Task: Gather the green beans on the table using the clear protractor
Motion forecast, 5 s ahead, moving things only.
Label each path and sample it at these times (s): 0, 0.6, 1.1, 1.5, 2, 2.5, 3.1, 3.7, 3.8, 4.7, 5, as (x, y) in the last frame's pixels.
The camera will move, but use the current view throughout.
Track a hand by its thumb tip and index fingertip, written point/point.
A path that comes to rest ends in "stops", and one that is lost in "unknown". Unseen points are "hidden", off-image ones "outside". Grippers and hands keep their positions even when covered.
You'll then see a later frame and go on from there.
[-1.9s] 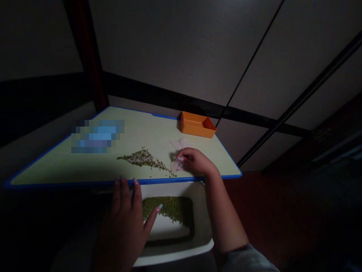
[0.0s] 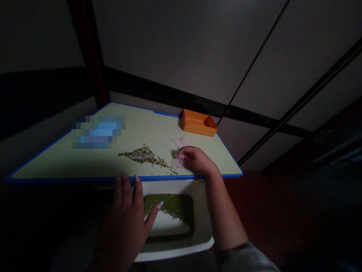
clear pinkish plastic protractor: (178, 162) (177, 163) (176, 164) (176, 163) (175, 164) (174, 163) (171, 164) (174, 168) stops
right hand: (183, 159)/(179, 160) (182, 159)/(177, 161) (181, 159)/(177, 162) (180, 160)/(176, 162) (179, 160)/(175, 162) (179, 159)/(175, 161) (175, 160)/(171, 161) (176, 161)/(174, 162) (176, 162)/(174, 163) (178, 163)/(175, 164) (177, 164)/(174, 165)

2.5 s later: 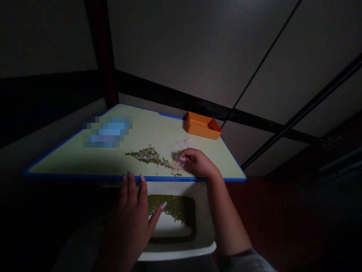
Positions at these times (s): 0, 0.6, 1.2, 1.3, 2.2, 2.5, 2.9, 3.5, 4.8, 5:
clear pinkish plastic protractor: (178, 164) (176, 165) (178, 169) (178, 169) (179, 171) (179, 171) (168, 170) (167, 162) (163, 170) (163, 170)
right hand: (183, 160)/(179, 162) (179, 161)/(176, 162) (180, 162)/(178, 163) (180, 163)/(178, 164) (182, 164)/(179, 165) (181, 166)/(178, 166) (172, 164)/(170, 164) (171, 158)/(169, 158) (166, 162)/(162, 164) (167, 162)/(163, 164)

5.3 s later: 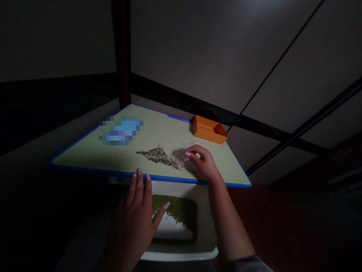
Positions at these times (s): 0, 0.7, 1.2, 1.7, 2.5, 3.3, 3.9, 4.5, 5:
clear pinkish plastic protractor: (185, 159) (185, 165) (187, 154) (183, 158) (187, 160) (188, 161) (186, 162) (187, 166) (188, 162)
right hand: (186, 154)/(183, 154) (187, 161)/(187, 162) (194, 151)/(193, 152) (189, 153)/(189, 154) (192, 155)/(194, 158) (193, 157)/(194, 158) stops

